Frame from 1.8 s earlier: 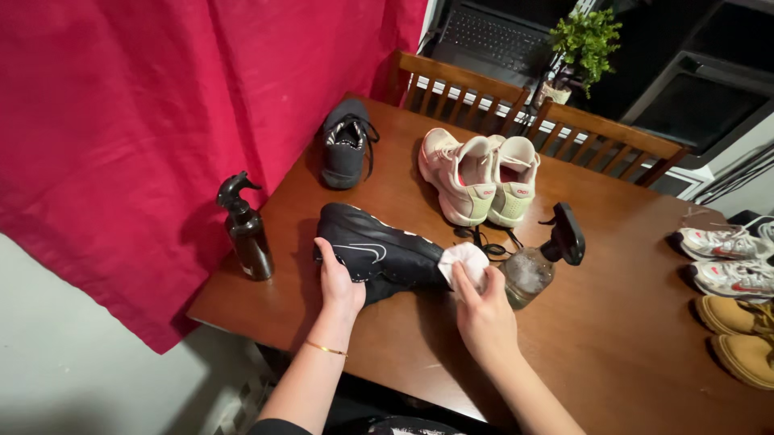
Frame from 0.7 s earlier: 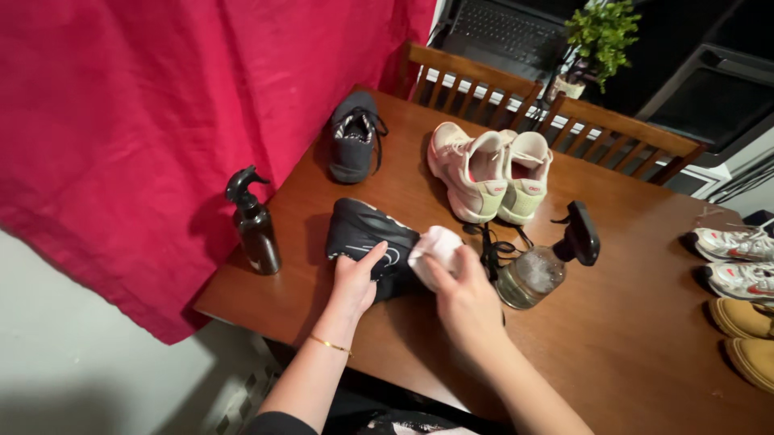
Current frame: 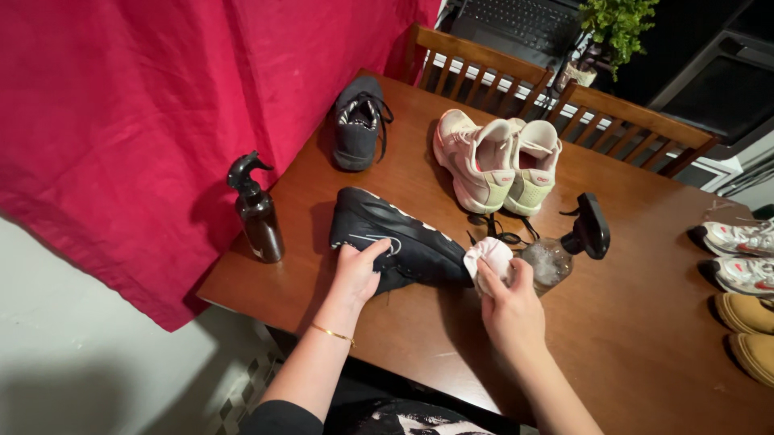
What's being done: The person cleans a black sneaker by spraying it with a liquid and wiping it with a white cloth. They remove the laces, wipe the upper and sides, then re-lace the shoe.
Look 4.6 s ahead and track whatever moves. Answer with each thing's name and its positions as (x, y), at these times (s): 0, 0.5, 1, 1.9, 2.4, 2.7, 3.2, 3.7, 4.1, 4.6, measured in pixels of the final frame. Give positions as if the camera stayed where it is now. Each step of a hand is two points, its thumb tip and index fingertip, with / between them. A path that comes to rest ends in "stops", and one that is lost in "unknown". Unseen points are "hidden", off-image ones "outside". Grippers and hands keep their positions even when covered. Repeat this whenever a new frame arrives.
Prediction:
black sneaker with white swoosh: (393, 242) (369, 226) (379, 235) (395, 237) (372, 201) (382, 205) (391, 207) (396, 217) (387, 232) (396, 211)
white cloth: (487, 261) (416, 219) (437, 234) (489, 264) (480, 268) (477, 272) (475, 270) (481, 261) (439, 204) (459, 196)
left hand: (388, 241)/(383, 219) (383, 239)/(378, 220) (384, 238)/(380, 216) (385, 238)/(379, 217) (391, 221)/(386, 208) (389, 224)/(393, 203) (428, 225)/(425, 213) (450, 260)/(430, 239) (455, 264)/(452, 224) (425, 239)/(431, 202)
right hand: (488, 291)/(479, 261) (427, 253)/(407, 226) (449, 264)/(431, 237) (486, 291)/(483, 264) (482, 293)/(477, 262) (479, 297)/(475, 265) (477, 296)/(474, 263) (495, 277)/(492, 244) (458, 230)/(437, 209) (464, 225)/(463, 194)

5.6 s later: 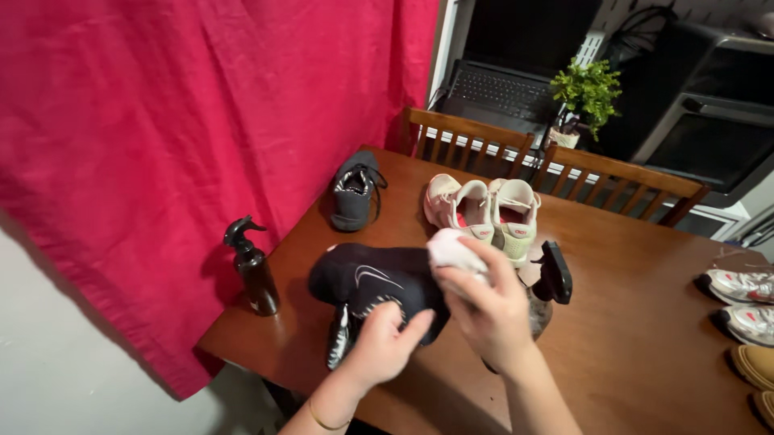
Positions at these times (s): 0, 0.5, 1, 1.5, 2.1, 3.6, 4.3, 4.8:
black sneaker with white swoosh: (377, 284) (360, 274) (367, 274) (354, 280) (387, 282) (358, 271) (359, 267) (353, 269)
white cloth: (455, 255) (456, 290) (485, 276) (437, 272) (447, 287) (403, 279) (423, 336) (465, 331)
left hand: (430, 316)/(410, 333) (411, 299)/(411, 305) (413, 306)/(418, 303) (424, 321)/(404, 340) (389, 288)/(401, 272) (331, 257)/(377, 240) (300, 243)/(337, 240) (285, 230)/(312, 230)
right hand: (443, 284)/(442, 270) (474, 316)/(457, 285) (485, 291)/(514, 257) (443, 307)/(422, 271) (463, 312)/(433, 280) (435, 309)/(416, 263) (437, 340)/(436, 333) (477, 314)/(456, 293)

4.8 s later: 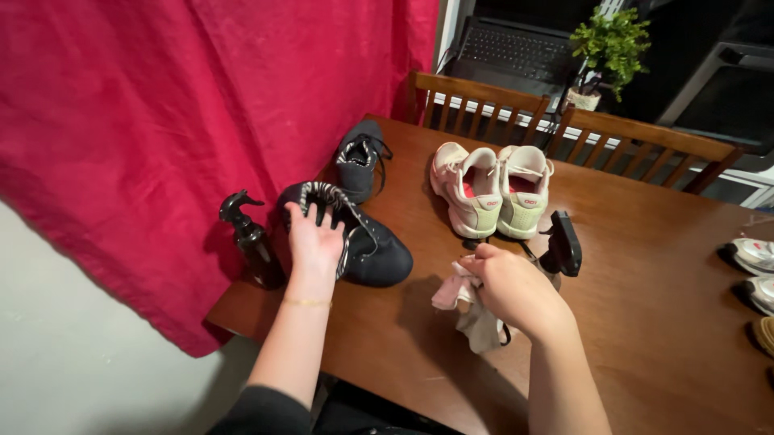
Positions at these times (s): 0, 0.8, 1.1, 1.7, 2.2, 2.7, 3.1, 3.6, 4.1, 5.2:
black sneaker with white swoosh: (357, 242) (353, 257) (378, 272) (373, 274) (377, 275) (371, 286) (380, 265) (388, 267) (386, 263) (373, 290)
white cloth: (469, 304) (486, 298) (484, 300) (463, 288) (446, 281) (381, 271) (413, 286) (432, 281) (412, 293) (447, 301)
left hand: (285, 204)/(314, 203) (378, 216)/(370, 221) (389, 213)/(399, 217) (364, 228)/(365, 221) (359, 224)/(346, 226) (376, 227)/(377, 243) (370, 217)/(366, 236) (374, 215)/(371, 231) (376, 214)/(373, 230) (363, 243)/(351, 237)
right hand: (482, 287)/(460, 266) (491, 278)/(470, 249) (489, 282)/(467, 251) (482, 273)/(460, 245) (475, 270)/(452, 239) (382, 301)/(369, 246) (429, 307)/(399, 272) (446, 296)/(432, 268) (407, 318)/(408, 301) (422, 308)/(391, 287)

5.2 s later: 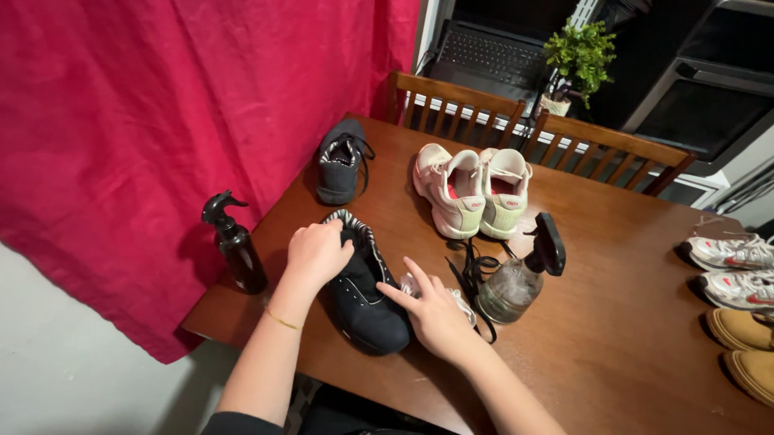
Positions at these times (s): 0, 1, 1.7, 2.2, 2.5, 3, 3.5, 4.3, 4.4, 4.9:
black sneaker with white swoosh: (362, 290) (373, 306) (375, 305) (373, 302) (374, 303) (372, 296) (374, 272) (376, 270) (372, 278) (365, 287)
white cloth: (441, 300) (419, 301) (419, 301) (419, 301) (419, 301) (419, 301) (419, 301) (416, 288) (421, 280) (368, 223)
left hand: (351, 242)/(339, 236) (354, 228)/(364, 238) (369, 254)/(362, 256) (358, 240)/(356, 248) (360, 259)/(361, 247) (361, 249)/(348, 251) (384, 266)/(376, 264) (364, 237)/(375, 234) (356, 237)/(369, 230) (355, 237)/(367, 228)
right hand: (412, 307)/(382, 286) (395, 253)/(406, 247) (395, 254)/(396, 250) (410, 264)/(406, 259) (411, 257)/(411, 258) (417, 256)/(412, 256) (410, 238)/(410, 222) (431, 297)/(422, 270) (439, 281)/(433, 256) (387, 240)/(386, 214)

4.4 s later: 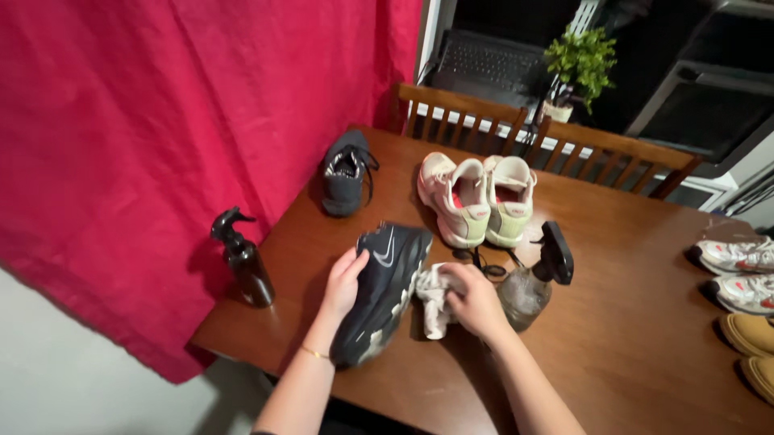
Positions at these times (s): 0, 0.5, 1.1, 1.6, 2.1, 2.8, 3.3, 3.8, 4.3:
black sneaker with white swoosh: (382, 292) (374, 302) (386, 276) (389, 298) stops
white cloth: (434, 297) (379, 242) (352, 299) (368, 274) (405, 221) (390, 286) (405, 256) (420, 229) (401, 284)
right hand: (450, 295)/(442, 269) (395, 254)/(394, 229) (375, 335)/(368, 315) (401, 284)/(398, 269) (429, 223)/(422, 214) (423, 292)/(403, 281) (430, 282)/(415, 264) (459, 253)/(440, 229) (425, 298)/(409, 281)

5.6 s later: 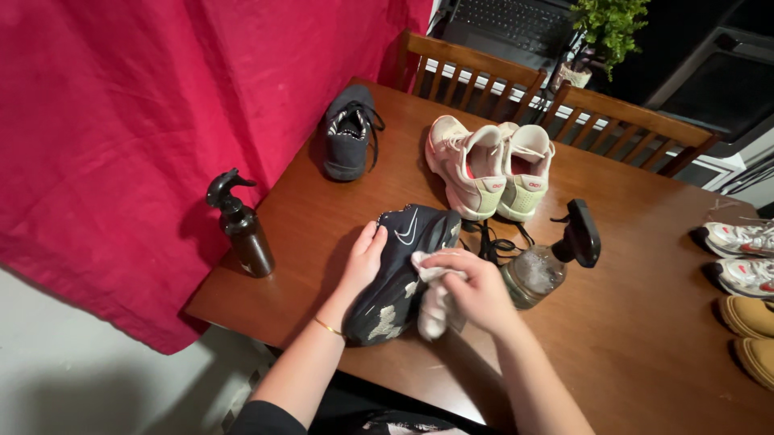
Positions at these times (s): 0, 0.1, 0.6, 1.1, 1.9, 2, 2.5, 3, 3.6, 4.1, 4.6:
black sneaker with white swoosh: (397, 273) (393, 272) (387, 250) (387, 254) (379, 242) (379, 239) (357, 206) (357, 248) (326, 228) stops
white cloth: (435, 294) (444, 296) (486, 259) (496, 261) (494, 259) (493, 257) (449, 229) (341, 175) (399, 256) (413, 277) (421, 228)
left hand: (383, 228)/(392, 223) (384, 227)/(395, 222) (396, 221)/(383, 212) (455, 295)/(447, 243) (426, 252)/(427, 192) (426, 246)/(421, 183) (338, 197)/(283, 155) (349, 244)/(287, 194) (336, 259)/(250, 205) (335, 259)/(244, 207) (346, 269)/(232, 209)
right hand: (446, 275)/(427, 264) (465, 272)/(448, 262) (497, 271)/(492, 244) (497, 273)/(505, 239) (492, 275)/(503, 241) (490, 274)/(502, 240) (459, 249)/(459, 208) (354, 208)/(340, 162) (429, 258)/(403, 251) (431, 268)/(441, 253) (430, 238)/(432, 204)

